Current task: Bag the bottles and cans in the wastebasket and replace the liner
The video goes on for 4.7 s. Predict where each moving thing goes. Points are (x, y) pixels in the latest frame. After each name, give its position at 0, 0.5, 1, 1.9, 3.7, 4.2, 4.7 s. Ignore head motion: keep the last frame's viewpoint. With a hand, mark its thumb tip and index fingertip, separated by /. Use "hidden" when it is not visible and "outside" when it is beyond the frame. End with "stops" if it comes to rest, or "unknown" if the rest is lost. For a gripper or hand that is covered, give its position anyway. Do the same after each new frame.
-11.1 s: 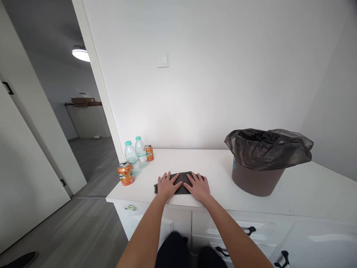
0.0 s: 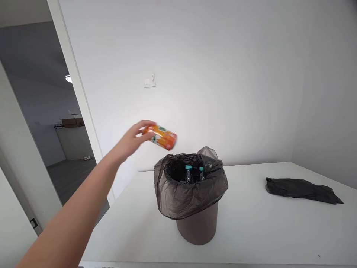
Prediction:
brown plastic wastebasket: (196, 214) (196, 214) (196, 214) (196, 214) (232, 204) (269, 209) (356, 220)
translucent gray bin liner: (190, 188) (190, 188) (190, 188) (193, 176) (272, 103) (350, 112) (281, 164)
orange soda can: (161, 137) (193, 174) (193, 174) hidden hidden hidden hidden
left hand: (151, 133)/(151, 126) (193, 160)/(197, 142) (169, 165)/(167, 173) (189, 146)/(192, 142) (229, 180)/(204, 153) unknown

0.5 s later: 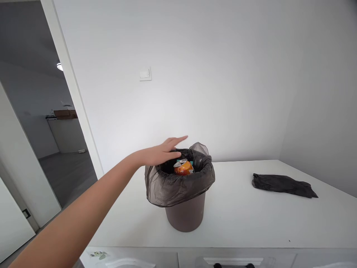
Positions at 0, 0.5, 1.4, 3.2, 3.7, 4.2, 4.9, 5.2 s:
brown plastic wastebasket: (185, 205) (185, 205) (185, 205) (216, 195) (246, 198) (289, 203) stops
translucent gray bin liner: (179, 182) (179, 182) (182, 169) (254, 104) (310, 116) (256, 158) (177, 189) (165, 194)
left hand: (182, 155)/(187, 138) (160, 159)/(159, 167) (179, 142)/(182, 138) (214, 174)/(195, 149) unknown

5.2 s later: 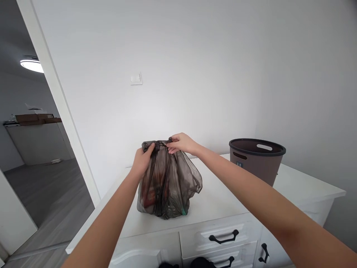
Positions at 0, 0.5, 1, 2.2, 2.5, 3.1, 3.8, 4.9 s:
translucent gray bin liner: (167, 182) (167, 180) (170, 183) (154, 210) (153, 209) (164, 211) (166, 217) (168, 216)
left hand: (157, 144)/(157, 147) (148, 139)/(151, 143) (127, 145)/(130, 149) (155, 171)/(156, 164) (157, 168)/(161, 169) (173, 175)/(172, 174) (167, 187)/(170, 172) (165, 173)/(166, 185)
right hand: (166, 146)/(169, 147) (190, 201)/(190, 188) (213, 163)/(212, 167) (148, 175)/(151, 177) (169, 156)/(169, 154) (165, 172)/(165, 165) (163, 177)/(171, 184) (170, 168)/(170, 170)

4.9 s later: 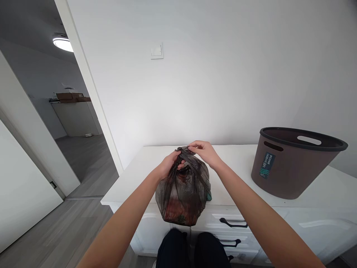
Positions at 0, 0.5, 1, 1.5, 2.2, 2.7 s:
translucent gray bin liner: (183, 191) (182, 192) (182, 192) (181, 187) (180, 183) (179, 179)
left hand: (182, 152)/(182, 164) (178, 149)/(185, 151) (178, 150)/(186, 148) (174, 148)/(179, 144) (164, 154)/(167, 156) (159, 165)/(162, 166)
right hand: (188, 147)/(187, 149) (181, 164)/(179, 164) (186, 157)/(183, 151) (185, 153)/(181, 150) (195, 147)/(198, 146) (203, 156)/(204, 154)

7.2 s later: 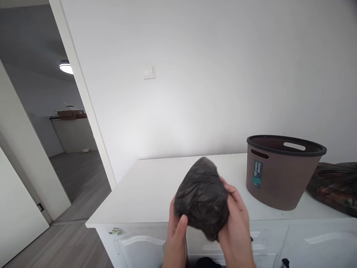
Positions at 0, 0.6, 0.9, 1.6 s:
folded black trash bag: (202, 198) (185, 267) (188, 249) outside
left hand: (182, 210)/(180, 194) (157, 249)/(156, 236) unknown
right hand: (219, 193)/(217, 192) (217, 245)/(216, 221) (229, 231)/(233, 208) outside

